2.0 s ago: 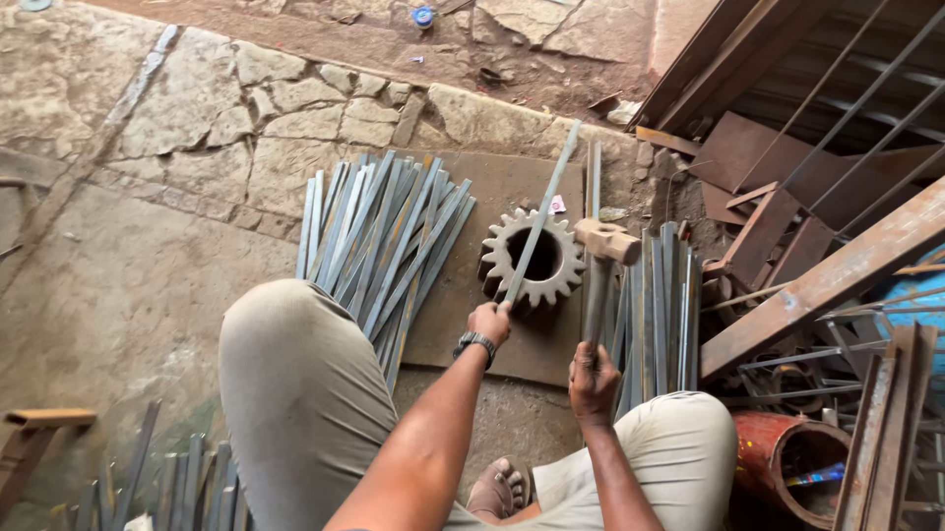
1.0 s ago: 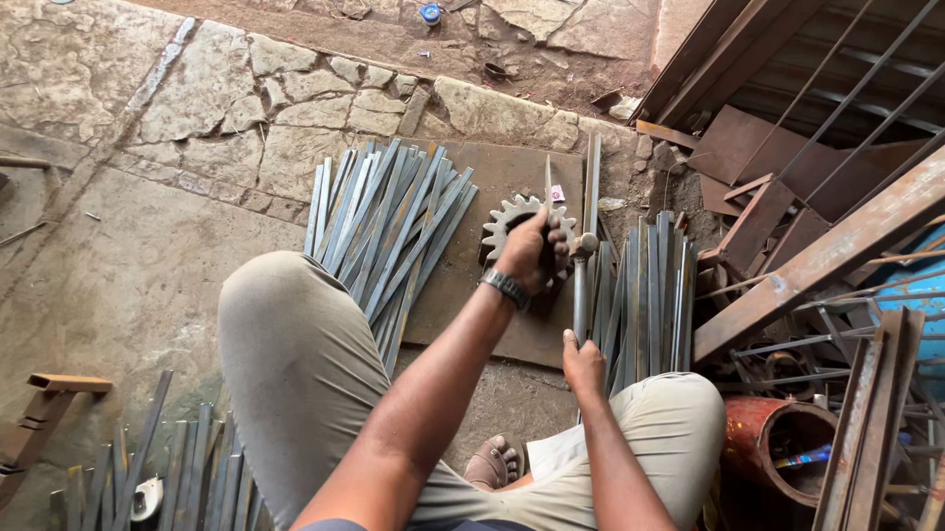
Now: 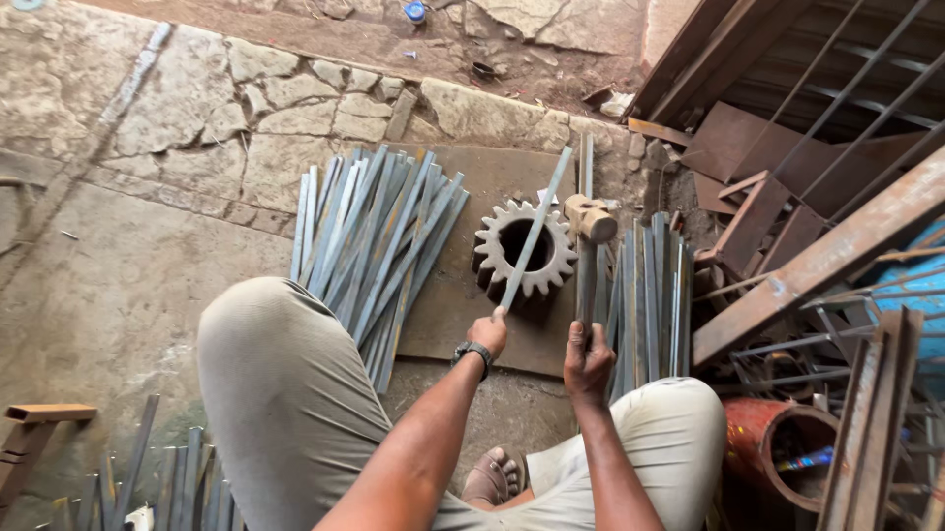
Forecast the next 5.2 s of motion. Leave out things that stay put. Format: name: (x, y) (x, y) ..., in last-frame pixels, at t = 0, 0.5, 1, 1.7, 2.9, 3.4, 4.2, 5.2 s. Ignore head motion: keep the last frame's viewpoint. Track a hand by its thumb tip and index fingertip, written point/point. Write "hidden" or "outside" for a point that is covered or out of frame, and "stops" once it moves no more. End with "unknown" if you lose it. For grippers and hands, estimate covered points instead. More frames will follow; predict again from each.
metal-handled hammer: (586, 270) (570, 264) (575, 299) (578, 294) (580, 287) (559, 275) (572, 313) (608, 285)
flat steel strip: (534, 232) (537, 237) (548, 214) (554, 210) (543, 226) (532, 266) (609, 77) (532, 274)
left hand: (500, 308)/(497, 327) (516, 299)/(519, 321) (547, 210)/(557, 223) (533, 201)/(557, 221) (530, 295)/(533, 308) (502, 343)/(502, 370) (536, 274)/(546, 262) (498, 317)/(492, 334)
right hand: (577, 323)/(580, 342) (570, 316)/(569, 336) (565, 339)/(571, 356) (563, 335)/(565, 357) (572, 331)/(568, 357) (558, 310)/(567, 330) (560, 345)/(573, 359) (595, 329)/(609, 320)

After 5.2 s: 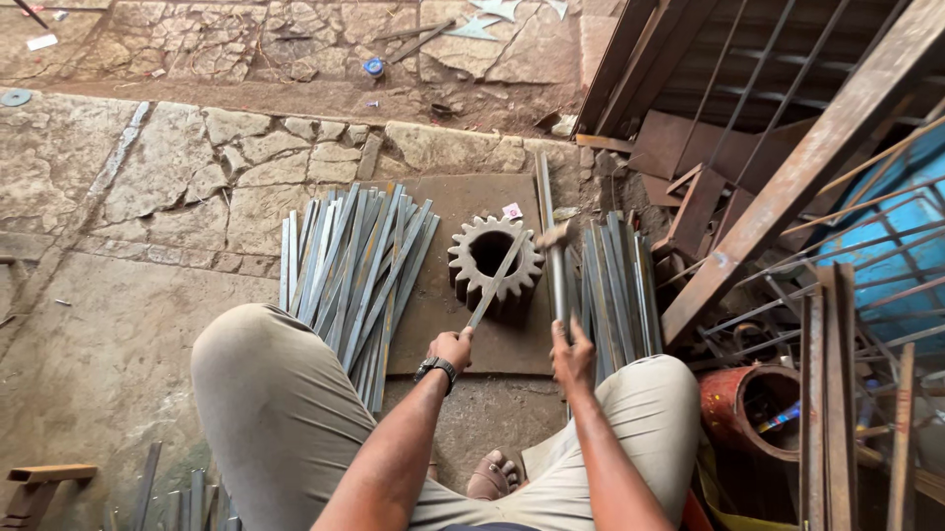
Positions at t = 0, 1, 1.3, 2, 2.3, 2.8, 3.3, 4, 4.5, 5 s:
metal-handled hammer: (558, 280) (538, 251) (551, 303) (497, 375) (494, 378) (494, 378) (494, 378) (494, 378) (494, 378) (501, 369)
flat steel strip: hidden hidden hidden hidden hidden hidden (690, 283) (495, 227) (491, 198) (488, 206)
left hand: (470, 327)/(467, 344) (470, 334)/(466, 362) (455, 322)/(451, 333) (432, 298)/(392, 285) (451, 295)/(412, 279) (448, 297)/(414, 296) (507, 308)/(490, 306) (483, 265)/(492, 279) (473, 210)/(502, 225) (475, 211)/(489, 233)
right hand: (558, 325)/(572, 316) (545, 279)/(552, 263) (539, 339)/(558, 318) (530, 344)/(544, 338) (708, 361)/(714, 360) (725, 427)/(733, 428) (688, 368)/(695, 365) (497, 259)/(488, 263) (483, 385)/(504, 382) (479, 385)/(482, 392)

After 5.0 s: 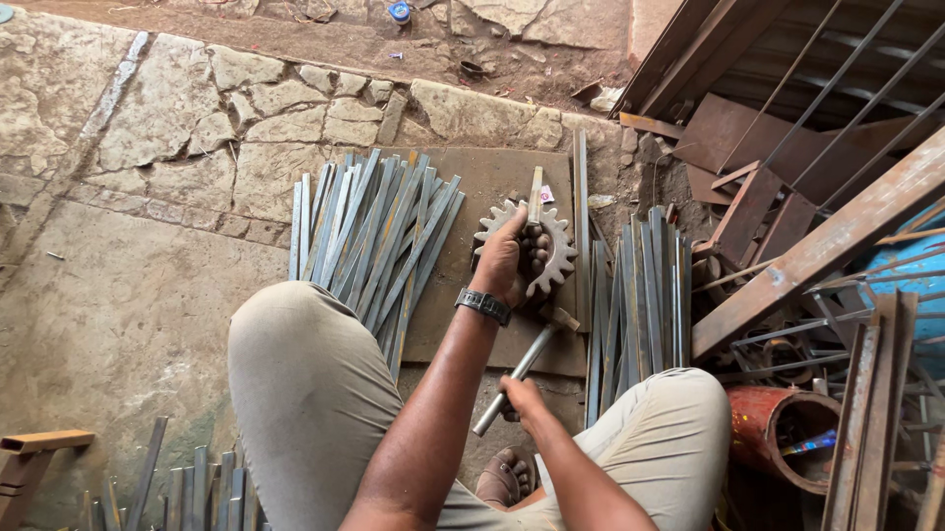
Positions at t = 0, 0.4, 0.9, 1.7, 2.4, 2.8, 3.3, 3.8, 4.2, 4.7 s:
metal-handled hammer: (523, 369) (560, 347) (566, 354) (592, 301) (561, 263) (573, 300) (570, 304) (570, 308) (567, 307) (581, 291)
flat steel strip: (534, 202) (530, 201) (537, 208) (537, 204) (529, 221) (518, 233) (524, 224) (526, 216) (518, 221) (511, 261)
left hand: (519, 206)/(533, 232) (527, 219)/(549, 236) (534, 231)/(537, 246) (505, 302)/(503, 309) (499, 327)/(497, 331) (509, 326)/(501, 334) (520, 241)/(529, 265) (502, 215)/(538, 247) (500, 224)/(530, 244) (490, 336)/(486, 366)
right hand: (497, 382)/(499, 389) (548, 361)/(552, 365) (547, 375)/(547, 380) (583, 349)/(587, 356) (563, 314)/(574, 320) (571, 348)/(582, 359) (559, 358)/(577, 362) (557, 361)/(576, 364) (555, 359)/(573, 363) (576, 337)/(572, 363)

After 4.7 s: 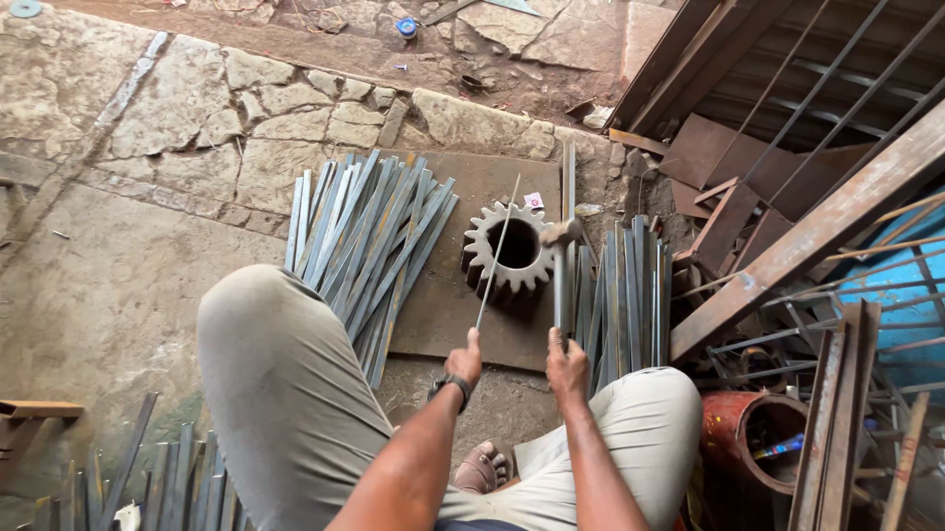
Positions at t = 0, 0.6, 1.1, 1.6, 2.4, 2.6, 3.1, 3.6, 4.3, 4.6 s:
metal-handled hammer: (560, 283) (532, 244) (561, 288) (558, 289) (575, 264) (546, 266) (550, 249) (565, 284) stops
flat steel strip: (498, 255) (494, 276) (523, 223) (521, 211) (524, 204) (526, 198) (526, 221) (535, 222) (538, 210) (514, 244)
left hand: (474, 327)/(469, 357) (472, 344)/(467, 373) (526, 231)/(538, 241) (521, 216)/(524, 228) (496, 274)/(499, 304) (499, 268)/(502, 298) (501, 296)/(505, 325) (532, 235)/(541, 250) (535, 204)/(543, 229) (487, 305)/(485, 336)
right hand: (554, 328)/(550, 354) (536, 286)/(547, 307) (555, 331)/(562, 354) (553, 333)/(561, 355) (567, 321)/(563, 342) (549, 317)/(554, 338) (551, 296)/(556, 318) (560, 325)/(562, 352) stops

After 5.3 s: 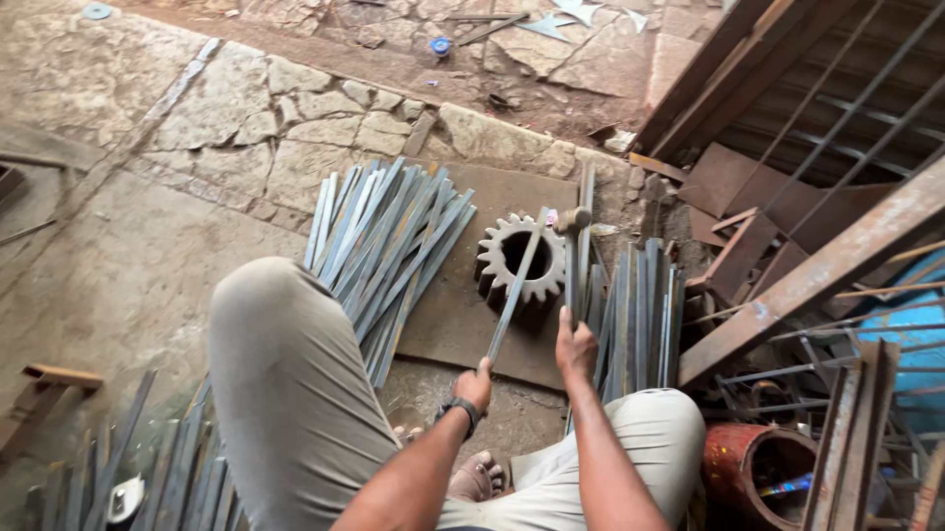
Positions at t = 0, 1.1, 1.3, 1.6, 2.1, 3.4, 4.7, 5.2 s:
metal-handled hammer: (571, 268) (567, 299) (567, 299) (566, 300) (569, 301) (570, 311) (689, 365) (666, 379)
flat steel strip: (517, 288) (533, 227) (534, 227) (536, 227) (532, 245) (526, 238) (555, 275) (578, 315)
left hand: (481, 364)/(486, 382) (521, 226)/(555, 235) (525, 225)/(555, 233) (521, 223)/(544, 232) (525, 290)/(533, 304) (499, 298)/(494, 297) (594, 291)/(554, 293) (622, 340)/(619, 319)
right hand: (563, 313)/(565, 333) (558, 334)/(558, 363) (558, 334)/(557, 366) (558, 336)/(557, 366) (557, 339)/(553, 363) (560, 348)/(566, 375) (662, 393)/(668, 394) (663, 426)/(690, 438)

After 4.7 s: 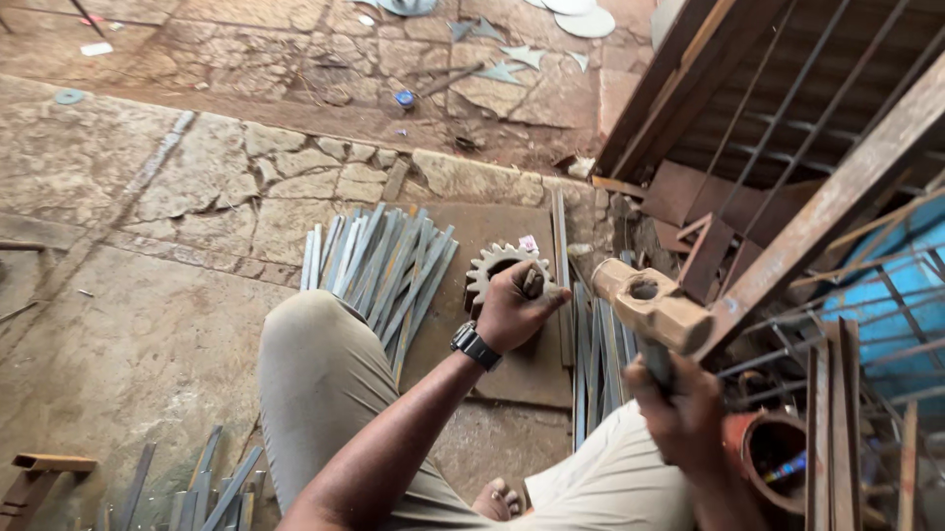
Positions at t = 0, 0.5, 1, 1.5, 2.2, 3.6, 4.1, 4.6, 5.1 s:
metal-handled hammer: (654, 342) (637, 355) (813, 372) (754, 361) (692, 365) (550, 270) (549, 250) (563, 285) (537, 373)
flat steel strip: (532, 280) (556, 313) (581, 347) (586, 345) (578, 328) (514, 305) (510, 310) (517, 309) (449, 268)
left hand: (567, 290)/(533, 296) (596, 329)/(591, 312) (611, 353)/(577, 354) (613, 351)/(583, 353) (594, 350)/(566, 347) (494, 344)/(501, 377) (495, 344)/(503, 377) (502, 347)/(496, 369) (444, 296)/(434, 307)
right hand: (636, 369)/(641, 370) (640, 394)/(664, 402) (777, 422)/(756, 440) (739, 393)/(725, 430) (697, 396)/(686, 425) (550, 293)/(561, 277) (550, 274)/(558, 258) (563, 306)/(576, 291) (516, 378)/(526, 378)

